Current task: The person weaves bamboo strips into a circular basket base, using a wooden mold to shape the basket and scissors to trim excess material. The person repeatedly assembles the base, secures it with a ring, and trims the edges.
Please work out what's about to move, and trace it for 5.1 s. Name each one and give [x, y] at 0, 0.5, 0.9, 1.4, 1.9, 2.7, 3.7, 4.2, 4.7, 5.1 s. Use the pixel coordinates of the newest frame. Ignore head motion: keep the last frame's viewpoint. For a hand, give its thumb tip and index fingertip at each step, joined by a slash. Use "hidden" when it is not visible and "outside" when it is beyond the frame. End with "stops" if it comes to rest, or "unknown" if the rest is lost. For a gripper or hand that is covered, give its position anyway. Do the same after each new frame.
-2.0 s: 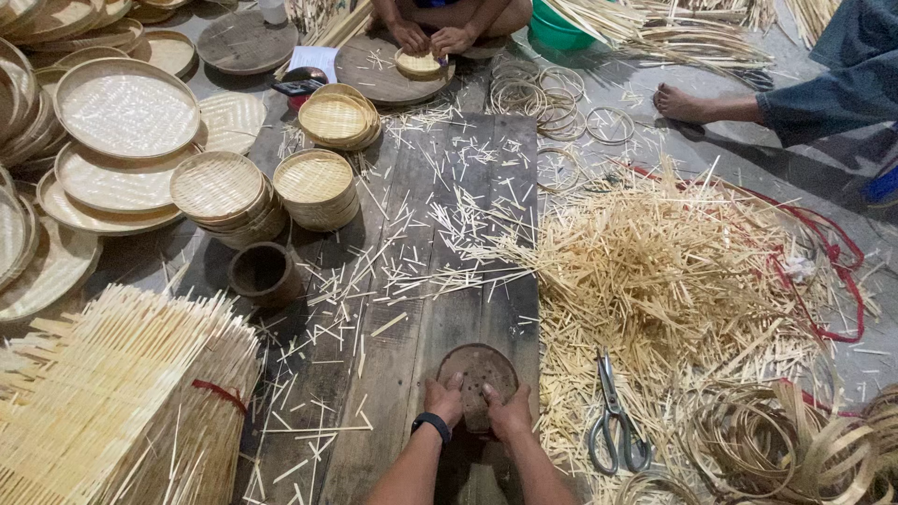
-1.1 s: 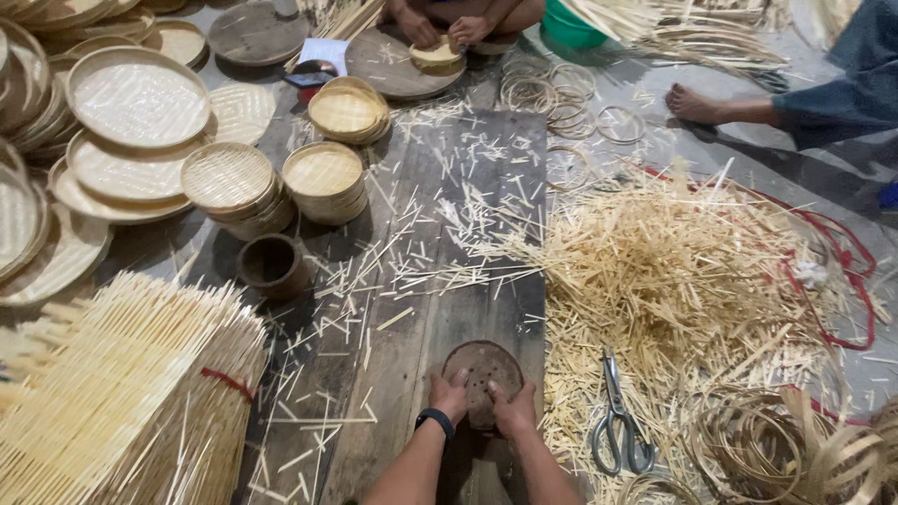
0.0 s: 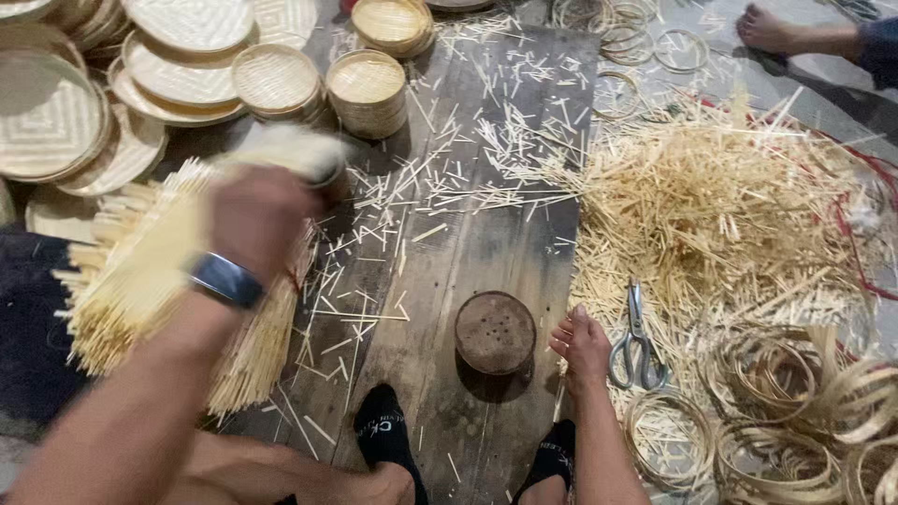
woven bamboo basket base: [274, 157] [487, 328] [488, 331] [492, 338] [513, 325] stops
thin bamboo ring: hidden hidden hidden [674, 439] [669, 439] [611, 387] [548, 295] [528, 345] [525, 327] [495, 331]
left hand: [300, 191]/[294, 198] [492, 362]/[488, 345] [443, 324]/[437, 318] [445, 329]/[432, 319] [452, 275]/[411, 246] [582, 303]/[584, 311] [481, 255]/[492, 271] [507, 270]/[482, 287] [481, 273]/[474, 299] [456, 305]/[452, 301]
right hand: [581, 307]/[570, 314] [533, 346]/[535, 340] [534, 346]/[537, 336] [636, 396]/[660, 407] [662, 484]/[662, 460] [620, 312]/[630, 305] [628, 300]/[595, 315] [588, 296]/[603, 329] [599, 293]/[595, 324] [544, 331]/[548, 327]

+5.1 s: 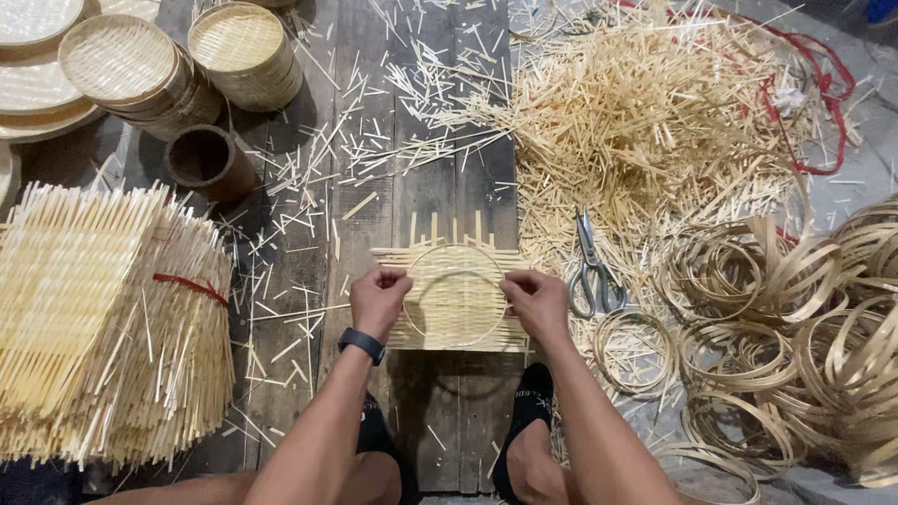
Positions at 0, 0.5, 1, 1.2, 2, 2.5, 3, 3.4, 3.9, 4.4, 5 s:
left hand: [409, 277]/[405, 273] [407, 290]/[401, 286] [410, 294]/[402, 288] [410, 293]/[404, 288] [451, 258]/[453, 253] [448, 261]/[453, 261] [449, 251]/[448, 257] [448, 252]/[443, 261] [411, 261]/[403, 258] [408, 274]/[409, 294] [459, 268]/[448, 250]
right hand: [503, 284]/[506, 278] [493, 287]/[500, 280] [495, 290]/[501, 284] [496, 290]/[503, 284] [448, 349]/[445, 289] [453, 292]/[459, 266] [463, 253]/[460, 256] [464, 246]/[468, 265] [428, 248]/[436, 252] [415, 243]/[429, 253] [605, 243]/[617, 241]

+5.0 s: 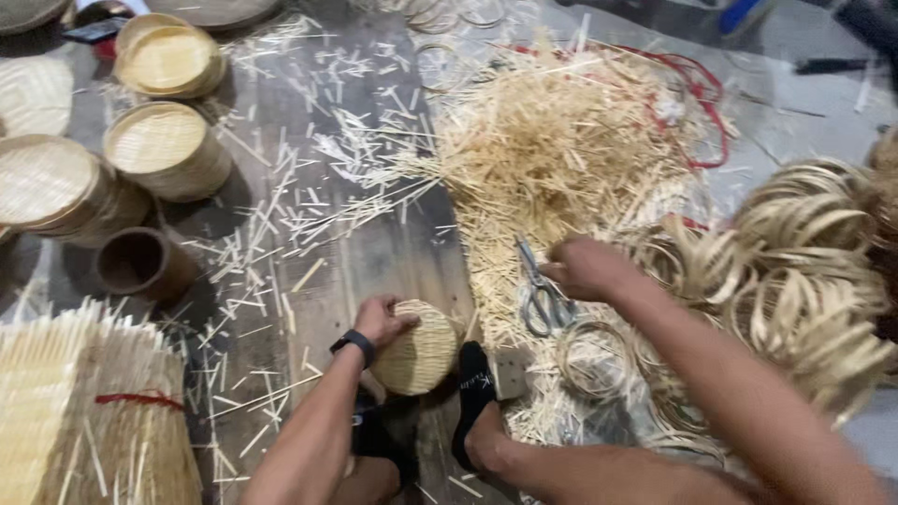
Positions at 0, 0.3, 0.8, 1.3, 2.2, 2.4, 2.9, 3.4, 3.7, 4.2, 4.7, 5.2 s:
round wooden mold: hidden [427, 314] [405, 333] [430, 325] [442, 321] [439, 318] [441, 323] [442, 326] [440, 327] [441, 323] [435, 328] [438, 333]
woven bamboo basket base: [414, 346] [438, 338] [409, 340] [428, 331] [437, 321] [433, 319] [432, 320] [433, 324] [436, 324] [436, 321] [432, 328] [435, 333]
metal scissors: [540, 292] [540, 292] [538, 277] [548, 319] [486, 305] [503, 302] [498, 306] [495, 308] [492, 305] [512, 319] [484, 314] [482, 315]
left hand: [419, 319]/[406, 302] [428, 363]/[431, 352] [431, 336]/[368, 322] [450, 348]/[436, 288] [463, 334]/[434, 292] [455, 338]/[422, 297] [442, 353]/[439, 295] [460, 357]/[456, 312] [452, 363]/[461, 324] [464, 337]/[427, 299] [461, 346]/[440, 301] [454, 348]/[441, 306]
right hand: [546, 272]/[558, 267] [563, 341]/[565, 344] [545, 315]/[564, 297] [543, 349]/[548, 344] [501, 324]/[516, 309] [513, 321]/[530, 311] [510, 322]/[523, 314] [509, 320]/[521, 310] [507, 315]/[513, 309] [521, 343]/[540, 324] [498, 338]/[512, 318] [493, 336]/[508, 319]

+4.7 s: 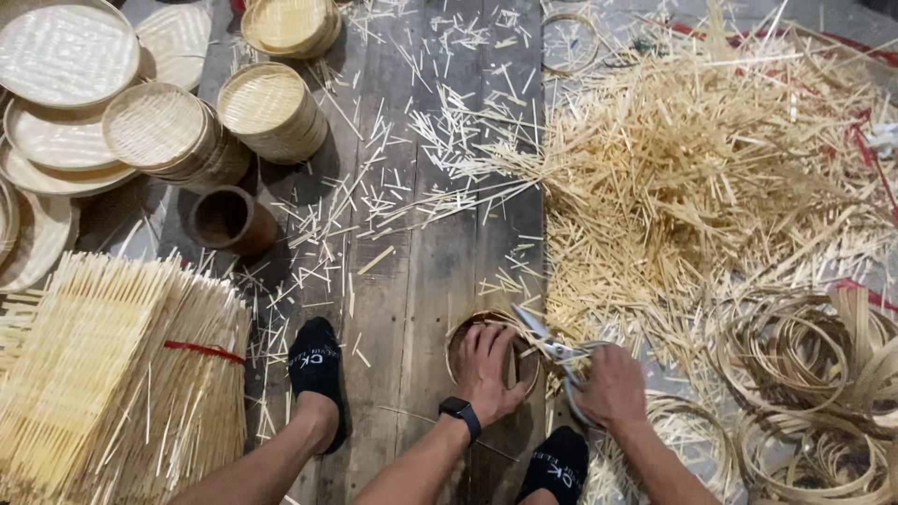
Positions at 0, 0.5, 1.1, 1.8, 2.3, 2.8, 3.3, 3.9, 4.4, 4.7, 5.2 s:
round wooden mold: [497, 356] [500, 361] [490, 351] [504, 360] [505, 360] [506, 366] [509, 397] [523, 399] [539, 398] stops
woven bamboo basket base: [494, 355] [497, 360] [490, 351] [502, 360] [504, 360] [506, 367] [515, 377] [523, 375] [542, 373] stops
metal scissors: [558, 353] [556, 352] [575, 353] [562, 345] [558, 341] [674, 319] [667, 331] stops
left hand: [521, 385]/[510, 328] [514, 382]/[510, 332] [519, 381]/[506, 325] [516, 403]/[535, 361] [519, 397]/[519, 339] [510, 321]/[492, 298] [519, 347]/[520, 337] [502, 390]/[514, 356] [516, 384]/[524, 360] [511, 385]/[514, 368] [512, 378]/[522, 348]
right hand: [570, 379]/[594, 361] [566, 373]/[589, 359] [589, 368]/[603, 352] [571, 369]/[593, 342] [582, 362]/[597, 348] [648, 359]/[688, 347] [545, 369]/[547, 368] [548, 391]/[547, 356] [547, 379]/[553, 356] [562, 379]/[560, 359] [547, 379]/[547, 347]

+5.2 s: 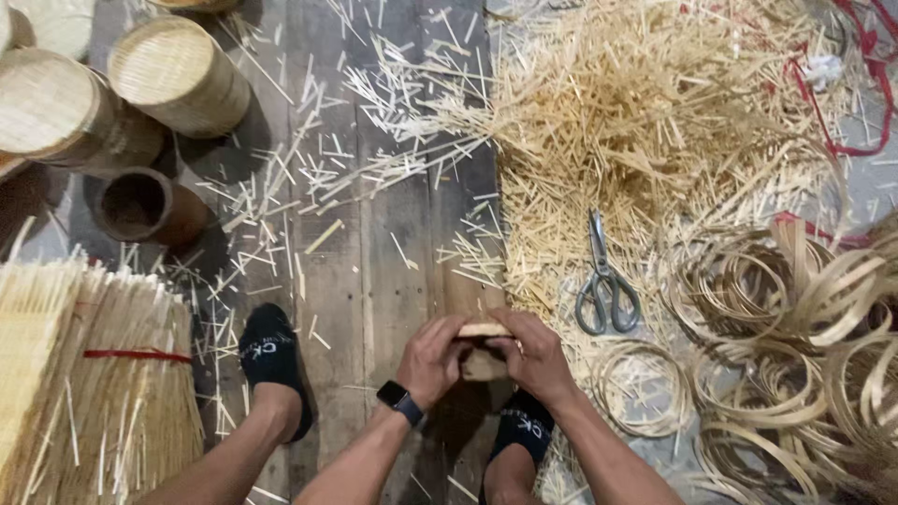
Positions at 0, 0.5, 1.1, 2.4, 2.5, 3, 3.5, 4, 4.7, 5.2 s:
round wooden mold: [483, 356] [492, 349] [477, 340] hidden hidden hidden hidden [442, 341] [514, 325] [511, 340]
woven bamboo basket base: [483, 331] [494, 323] [481, 314] [468, 332] [471, 332] [465, 341] [469, 336] [419, 323] [389, 336] [384, 344]
left hand: [459, 341]/[465, 310] [455, 327]/[460, 311] [456, 328]/[460, 302] [463, 312]/[449, 288] [464, 312]/[452, 283] [466, 319]/[466, 279] [469, 310]/[432, 289] [404, 304]/[412, 291] [343, 310]/[351, 318] [342, 358]/[341, 357]
right hand: [493, 338]/[491, 306] [503, 337]/[508, 304] [492, 320]/[492, 298] [463, 335]/[485, 294] [466, 336]/[488, 293] [460, 347]/[498, 300] [468, 340]/[496, 292] [444, 355]/[486, 308] [530, 333]/[533, 298] [522, 342]/[527, 320]

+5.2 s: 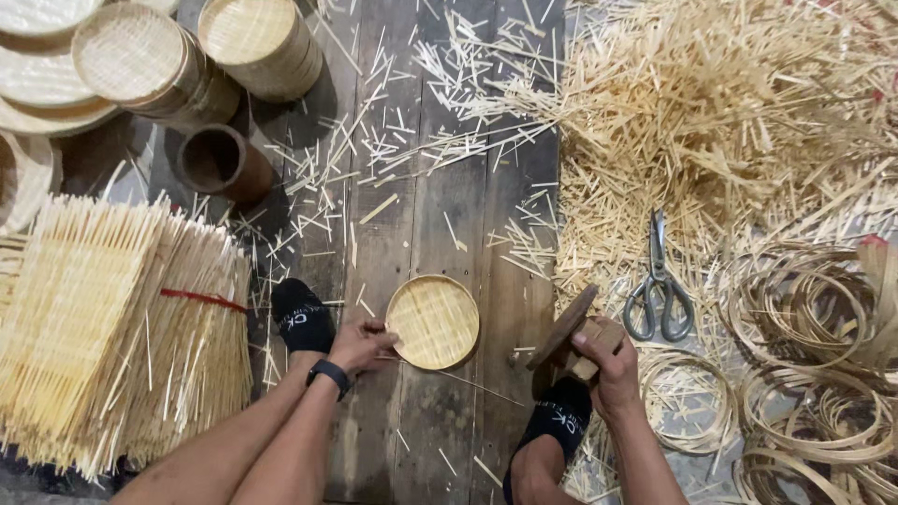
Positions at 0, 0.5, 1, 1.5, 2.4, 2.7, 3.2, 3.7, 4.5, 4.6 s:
round wooden mold: [577, 337] [574, 337] [575, 341] [482, 310] [481, 305] hidden hidden hidden hidden hidden
woven bamboo basket base: [432, 321] [441, 333] outside stops
woven bamboo mat: [81, 309] [81, 309] [81, 309] [81, 309] [199, 136] [484, 308] [487, 306] [493, 304] stops
left hand: [392, 329]/[390, 327] [408, 349]/[397, 337] [440, 242]/[444, 245] [394, 262]/[378, 246] [220, 224]/[228, 218] [478, 384]/[497, 357] [433, 302]/[428, 291] [437, 298]/[430, 290] [422, 259]/[392, 234] [435, 261]/[406, 233]
right hand: [583, 339]/[590, 319] [584, 344]/[591, 326] [585, 346]/[589, 321] [520, 317]/[518, 321] [594, 301]/[559, 299] [540, 318]/[543, 308] [537, 314]/[543, 301] [562, 309]/[576, 296] [697, 436]/[698, 423] [689, 433]/[695, 422]

